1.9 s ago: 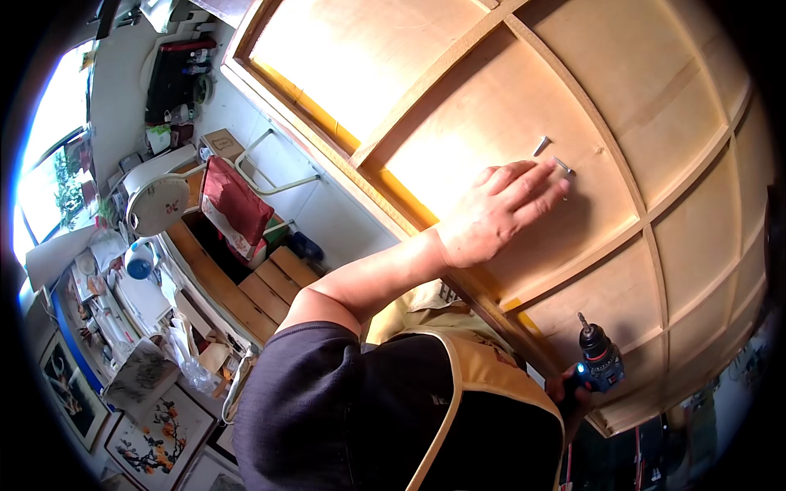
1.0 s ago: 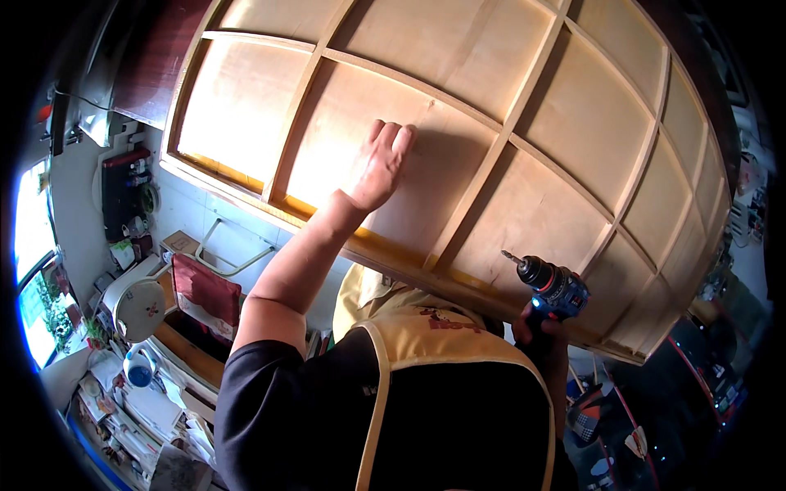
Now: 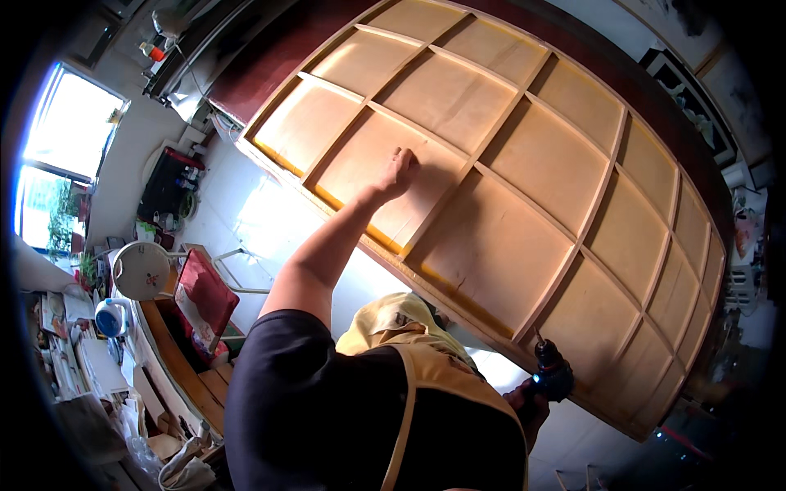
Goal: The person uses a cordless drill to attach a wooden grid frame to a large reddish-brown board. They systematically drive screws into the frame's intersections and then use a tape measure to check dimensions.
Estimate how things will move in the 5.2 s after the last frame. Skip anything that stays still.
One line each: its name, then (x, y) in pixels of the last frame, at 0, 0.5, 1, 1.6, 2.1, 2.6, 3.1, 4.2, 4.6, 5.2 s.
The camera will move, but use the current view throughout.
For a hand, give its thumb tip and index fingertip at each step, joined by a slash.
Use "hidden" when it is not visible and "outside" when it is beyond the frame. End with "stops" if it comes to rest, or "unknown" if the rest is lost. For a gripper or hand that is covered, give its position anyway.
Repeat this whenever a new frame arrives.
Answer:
blue and black cordless drill: (551, 373) (529, 386) (520, 358) (451, 261) (386, 190) (351, 172) (282, 162) (275, 160) (269, 161) (260, 161)
silver screw: hidden hidden hidden hidden hidden (282, 145) (228, 129) (240, 114) (233, 110) (239, 120)
left hand: (418, 170)/(416, 164) (464, 280)/(473, 284) (417, 210)/(422, 216) (339, 116)/(342, 117) (336, 123)/(340, 122) (274, 145)/(281, 148) (229, 126)/(232, 126) (239, 117)/(243, 111) (231, 112)/(237, 106) (240, 118)/(240, 119)
right hand: (541, 396)/(528, 386) (517, 409)/(504, 398) (504, 385)/(493, 374) (431, 289)/(423, 279) (362, 216)/(364, 212) (323, 201)/(326, 192) (261, 178)/(274, 166) (251, 171)/(261, 162) (244, 171)/(258, 162) (244, 178)/(261, 149)

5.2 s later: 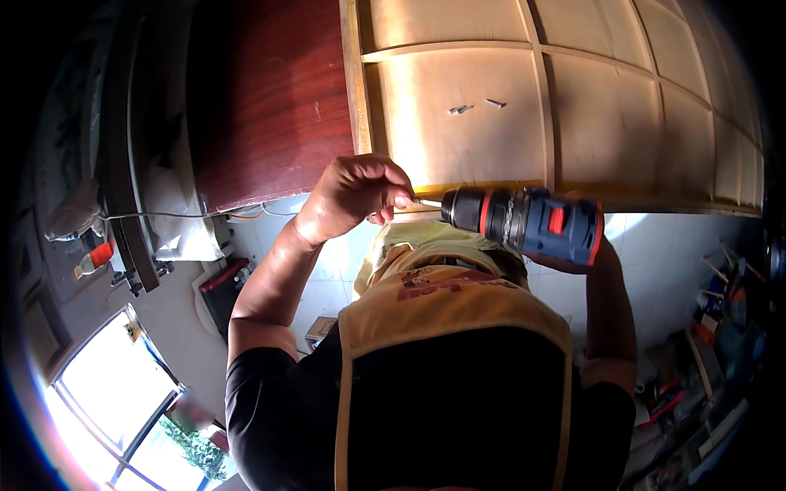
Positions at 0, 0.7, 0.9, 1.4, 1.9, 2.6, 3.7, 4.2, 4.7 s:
blue and black cordless drill: (540, 225) (482, 123) (479, 120) (465, 113) (463, 111) (463, 106) (457, 105) (598, 155) (626, 241)
silver screw: (409, 199) (399, 83) (395, 84) (381, 87) (382, 87) (380, 88) (378, 88) hidden hidden
left hand: (406, 194)/(408, 196) (371, 109)/(340, 97) (368, 110)/(345, 106) (372, 111)/(351, 109) (372, 112)/(351, 110) (373, 114)/(352, 113) (378, 115)/(355, 109) (413, 122)/(401, 84) (468, 118)/(460, 98)
right hand: (523, 261)/(531, 210) (469, 142)/(451, 147) (463, 141)/(449, 146) (449, 133)/(436, 144) (448, 129)/(436, 140) (444, 130)/(440, 138) (434, 131)/(433, 137) (586, 187)/(561, 177) (610, 262)/(596, 248)

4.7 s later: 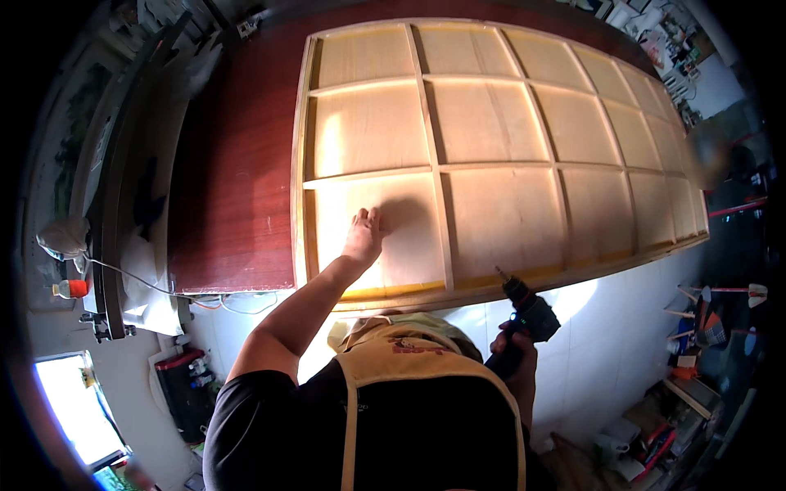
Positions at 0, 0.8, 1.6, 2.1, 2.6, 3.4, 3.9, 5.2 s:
blue and black cordless drill: (532, 315) (561, 351) (659, 360) (696, 347) (728, 295) (728, 194) (705, 123) (677, 72)
left hand: (385, 233)/(378, 217) (468, 201)/(475, 205) (668, 265)/(669, 272) (718, 277)/(717, 282) (726, 233)/(724, 235) (706, 154)/(705, 154) (680, 124)/(679, 125) (673, 117)/(673, 115)
right hand: (517, 336)/(504, 327) (544, 365)/(538, 352) (653, 367)/(646, 358) (693, 348)/(689, 343) (726, 299)/(722, 296) (728, 200)/(724, 199) (707, 129)/(703, 128) (682, 78)/(676, 79)

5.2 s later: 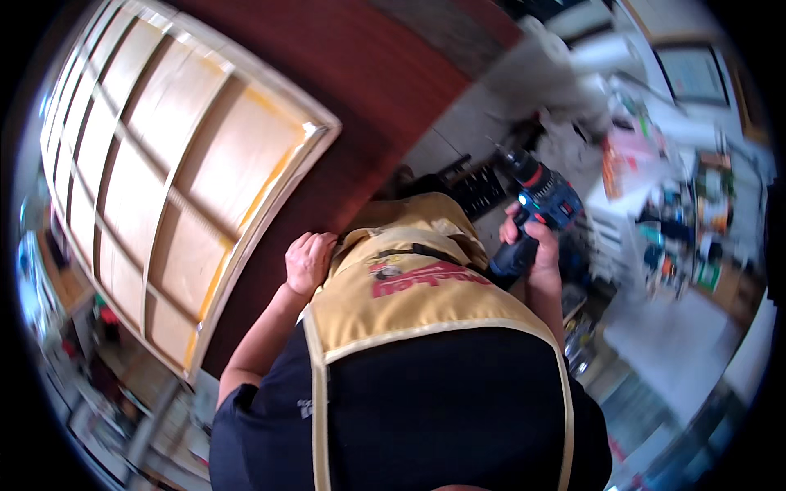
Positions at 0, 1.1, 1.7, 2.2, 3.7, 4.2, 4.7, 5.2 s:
blue and black cordless drill: (544, 200) (593, 142) outside outside outside stops
large wooden grid frame panel: (147, 172) (147, 172) (147, 172) (147, 172) (147, 172) (122, 103) (112, 111) (109, 103)
left hand: (332, 242)/(332, 239) (437, 41)/(445, 44) (443, 11)/(448, 11) outside outside (227, 35)/(201, 62) (226, 39)/(207, 53) (227, 12)/(209, 21)
right hand: (531, 226)/(512, 208) (599, 152)/(579, 143) outside outside outside outside (168, 2)/(151, 11) outside/(151, 3)

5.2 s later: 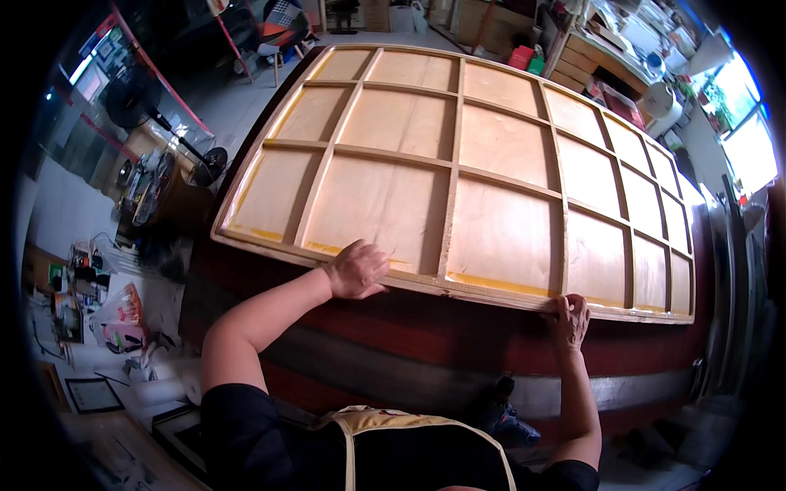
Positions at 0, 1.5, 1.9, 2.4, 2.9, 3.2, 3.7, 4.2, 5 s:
blue and black cordless drill: (497, 414) (517, 397) (566, 381) (549, 379) (531, 383) (512, 382) (487, 369) (487, 324) (490, 294)
large wooden grid frame panel: (497, 172) (489, 193) stops
silver screw: hidden hidden hidden hidden (398, 384) (358, 371) (327, 328) (364, 309) (392, 276)
left hand: (380, 290)/(382, 271) (384, 205)/(391, 181) (370, 228)/(353, 212) (406, 326)/(409, 324) (375, 381)/(394, 372) (337, 364)/(356, 359) (309, 319)/(319, 321) (318, 311)/(350, 300) (294, 289)/(275, 263)
right hand: (544, 316)/(556, 300) (524, 420)/(539, 386) (546, 435)/(542, 389) (529, 428)/(530, 405) (496, 441)/(491, 413) (460, 439)/(457, 407) (417, 409)/(423, 381) (432, 361)/(429, 341) (453, 319)/(446, 317)

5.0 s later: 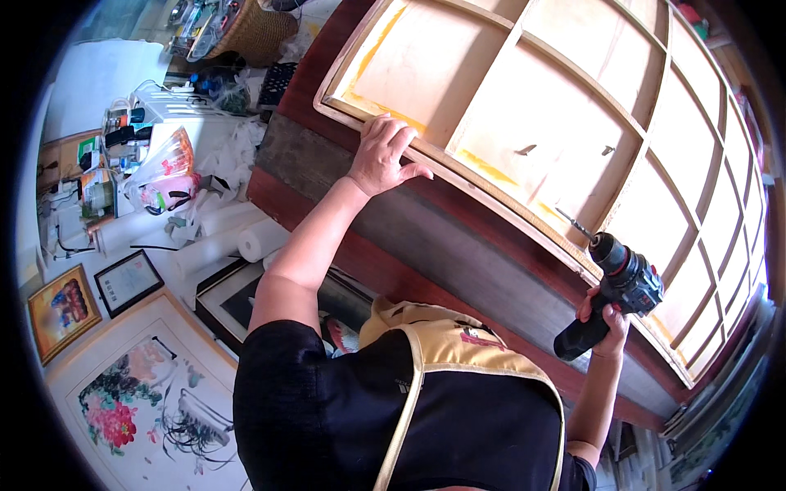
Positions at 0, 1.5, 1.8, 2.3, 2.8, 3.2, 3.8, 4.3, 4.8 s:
blue and black cordless drill: (628, 280) (577, 155) (571, 145) (564, 139) (559, 134) (555, 134) (549, 138) (648, 252) (594, 378)
silver screw: (564, 215) (484, 168) (480, 172) (477, 174) (476, 172) (474, 173) (473, 174) hidden hidden
silver screw: (526, 150) (526, 150) (526, 150) (526, 150) (526, 150) (526, 150) (526, 150) (526, 150) (581, 130)
left hand: (434, 174)/(415, 132) (443, 184)/(432, 150) (442, 183)/(430, 153) (441, 185)/(430, 151) (440, 182)/(430, 155) (440, 183)/(432, 153) (439, 182)/(431, 152) (502, 180)/(487, 138) (578, 143)/(577, 137)
right hand: (609, 308)/(593, 288) (580, 184)/(570, 181) (575, 175)/(566, 173) (573, 172)/(568, 174) (568, 170)/(568, 171) (562, 170)/(564, 169) (556, 173)/(556, 175) (633, 285)/(617, 276) (576, 401)/(566, 381)

